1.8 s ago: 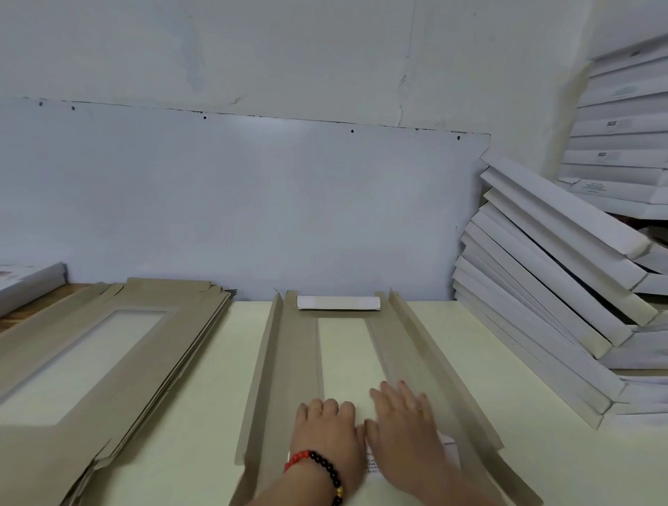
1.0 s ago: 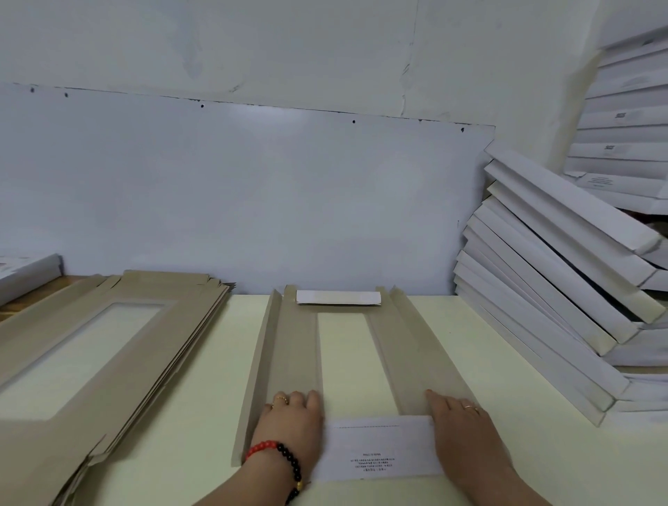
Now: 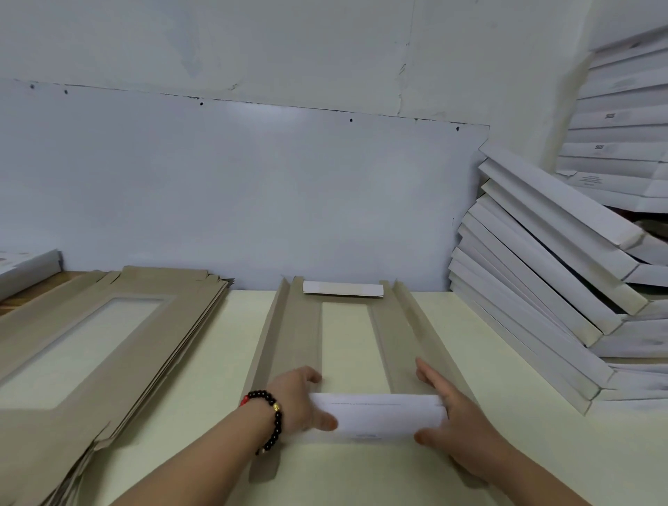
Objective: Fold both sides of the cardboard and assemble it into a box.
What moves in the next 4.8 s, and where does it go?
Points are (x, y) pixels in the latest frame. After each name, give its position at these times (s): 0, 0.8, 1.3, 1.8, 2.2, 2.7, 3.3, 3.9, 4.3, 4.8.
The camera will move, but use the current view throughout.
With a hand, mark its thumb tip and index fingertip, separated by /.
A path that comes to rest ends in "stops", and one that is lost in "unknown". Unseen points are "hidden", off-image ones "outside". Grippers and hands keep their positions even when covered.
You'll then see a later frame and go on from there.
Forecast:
left hand: (339, 421)/(320, 377) (345, 418)/(332, 384) (326, 426)/(334, 414) (341, 425)/(329, 426) (352, 424)/(346, 387) (328, 418)/(309, 380) (325, 435)/(309, 440) (327, 459)/(330, 446) (333, 442)/(324, 396) (263, 372)/(263, 374)
right hand: (420, 438)/(415, 361) (375, 412)/(369, 400) (411, 448)/(401, 445) (397, 473)/(391, 451) (350, 410)/(347, 384) (409, 411)/(410, 378) (419, 425)/(424, 434) (414, 494)/(406, 472) (431, 435)/(434, 449) (461, 392)/(463, 405)

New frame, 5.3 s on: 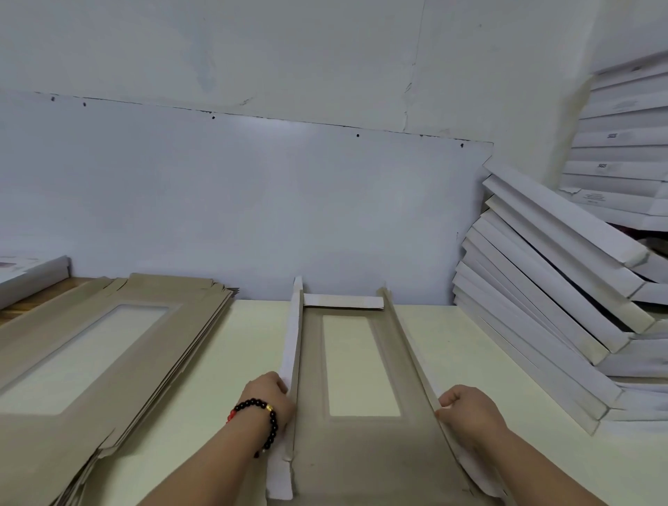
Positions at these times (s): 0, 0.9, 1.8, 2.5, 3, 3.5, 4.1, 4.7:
left hand: (281, 400)/(286, 394) (299, 418)/(313, 400) (299, 473)/(316, 469) (299, 491)/(317, 480) (296, 468)/(296, 467) (299, 475)/(305, 473) (289, 452)/(290, 456) (304, 465)/(298, 465)
right hand: (440, 416)/(441, 412) (439, 410)/(422, 399) (458, 462)/(414, 453) (491, 484)/(462, 492) (435, 451)/(446, 450) stops

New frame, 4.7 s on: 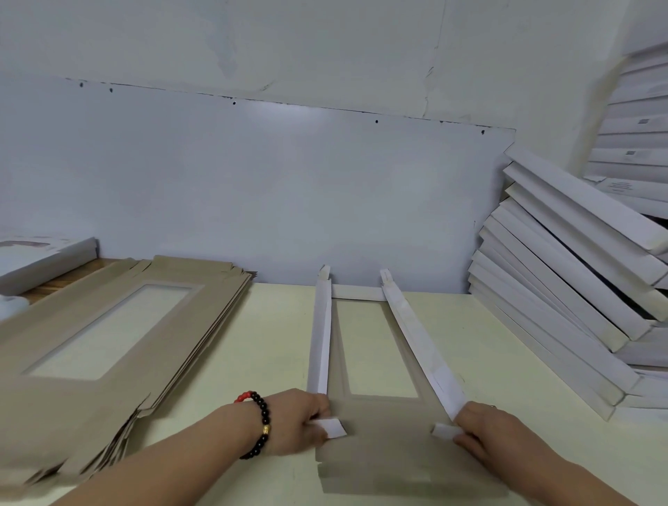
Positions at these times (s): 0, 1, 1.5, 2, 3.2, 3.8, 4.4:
left hand: (325, 434)/(319, 433) (326, 410)/(338, 407) (314, 414)/(339, 403) (325, 448)/(348, 403) (329, 399)/(329, 352) (336, 398)/(342, 393) (334, 402)/(335, 408)
right hand: (448, 425)/(457, 426) (478, 467)/(449, 431) (472, 451)/(457, 426) (483, 482)/(446, 427) (457, 412)/(464, 391) (452, 420)/(471, 432) (459, 469)/(456, 448)

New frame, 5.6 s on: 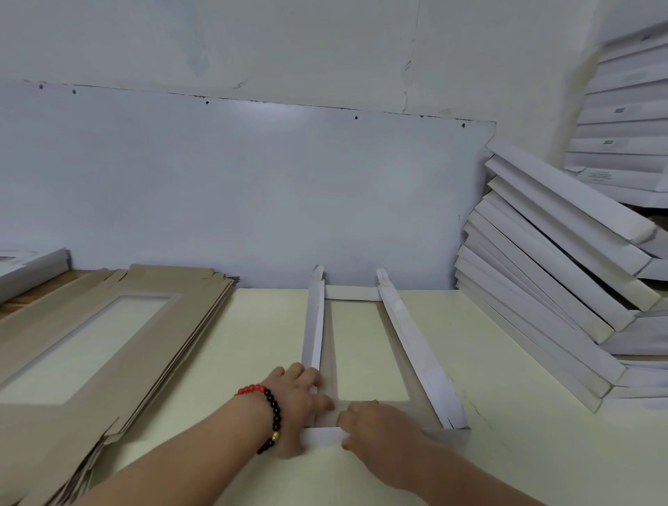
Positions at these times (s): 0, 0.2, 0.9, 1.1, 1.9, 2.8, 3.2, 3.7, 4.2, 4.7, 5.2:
left hand: (302, 434)/(333, 399) (298, 407)/(335, 380) (299, 400)/(326, 378) (307, 383)/(329, 366) (307, 383)/(331, 365) (295, 410)/(308, 416) (319, 438)/(309, 426) (330, 417)/(332, 418) (359, 437)/(364, 425) (361, 437)/(364, 428) (359, 445)/(366, 428)
right hand: (343, 428)/(345, 417) (343, 427)/(345, 419) (348, 430)/(351, 426) (346, 432)/(350, 426) (342, 431)/(345, 421) (345, 433)/(350, 427) (343, 432)/(347, 426) (343, 431)/(342, 421) (451, 390)/(413, 384) (442, 378)/(426, 377) (472, 416)/(450, 419)

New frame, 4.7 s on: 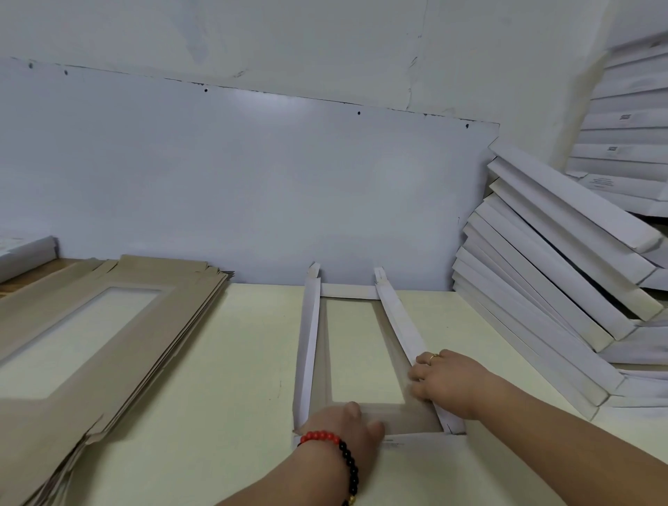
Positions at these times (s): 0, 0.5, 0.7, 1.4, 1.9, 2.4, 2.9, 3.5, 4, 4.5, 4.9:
cardboard box blank with window: (363, 359) (363, 360) (363, 359) (365, 359) (362, 356) (342, 352) (346, 359) (360, 364) (353, 373) (391, 379) (377, 374)
left hand: (355, 441)/(358, 431) (352, 449)/(360, 432) (373, 438)/(381, 424) (414, 454)/(439, 430) (400, 451)/(415, 435) (354, 443)/(347, 443) (297, 442)/(296, 437) (264, 407)/(278, 394) (345, 411)/(358, 412) (347, 419)/(352, 419) (320, 405)/(335, 409)
right hand: (438, 382)/(421, 380) (468, 422)/(445, 424) (474, 425)/(449, 429) (469, 427)/(455, 425) (431, 433)/(422, 443) (365, 426)/(362, 427) (386, 397)/(381, 404) (424, 402)/(415, 408) (403, 437)/(397, 421) (361, 445)/(379, 451) (454, 492)/(410, 396)

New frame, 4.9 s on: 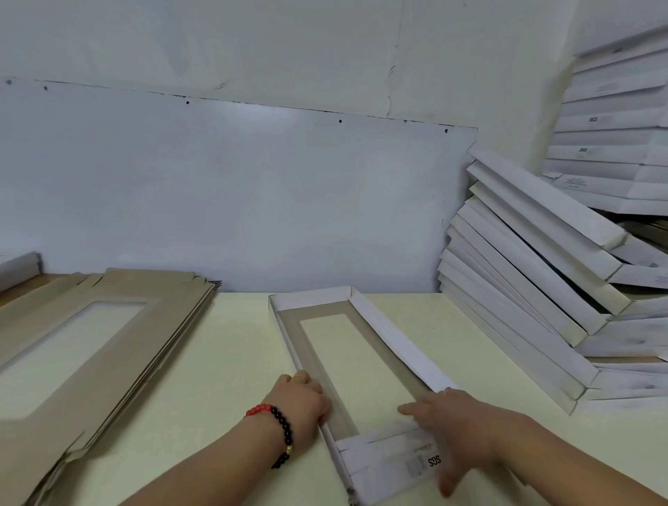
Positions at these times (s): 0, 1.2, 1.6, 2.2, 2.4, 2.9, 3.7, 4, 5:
cardboard box blank with window: (361, 378) (367, 382) (348, 354) (338, 349) stops
left hand: (305, 411)/(321, 415) (317, 429)/(325, 416) (288, 416)/(308, 422) (280, 421)/(296, 423) (286, 431)/(295, 426) (270, 418)/(280, 417) (289, 407)/(291, 400) (298, 400)/(296, 405) (338, 441)/(307, 401)
right hand: (437, 491)/(395, 398) (559, 471)/(578, 483) (377, 431)/(347, 450) (372, 449)/(370, 471) outside/(347, 491) (310, 452)/(282, 416) outside/(307, 505) outside (448, 415)/(427, 433)

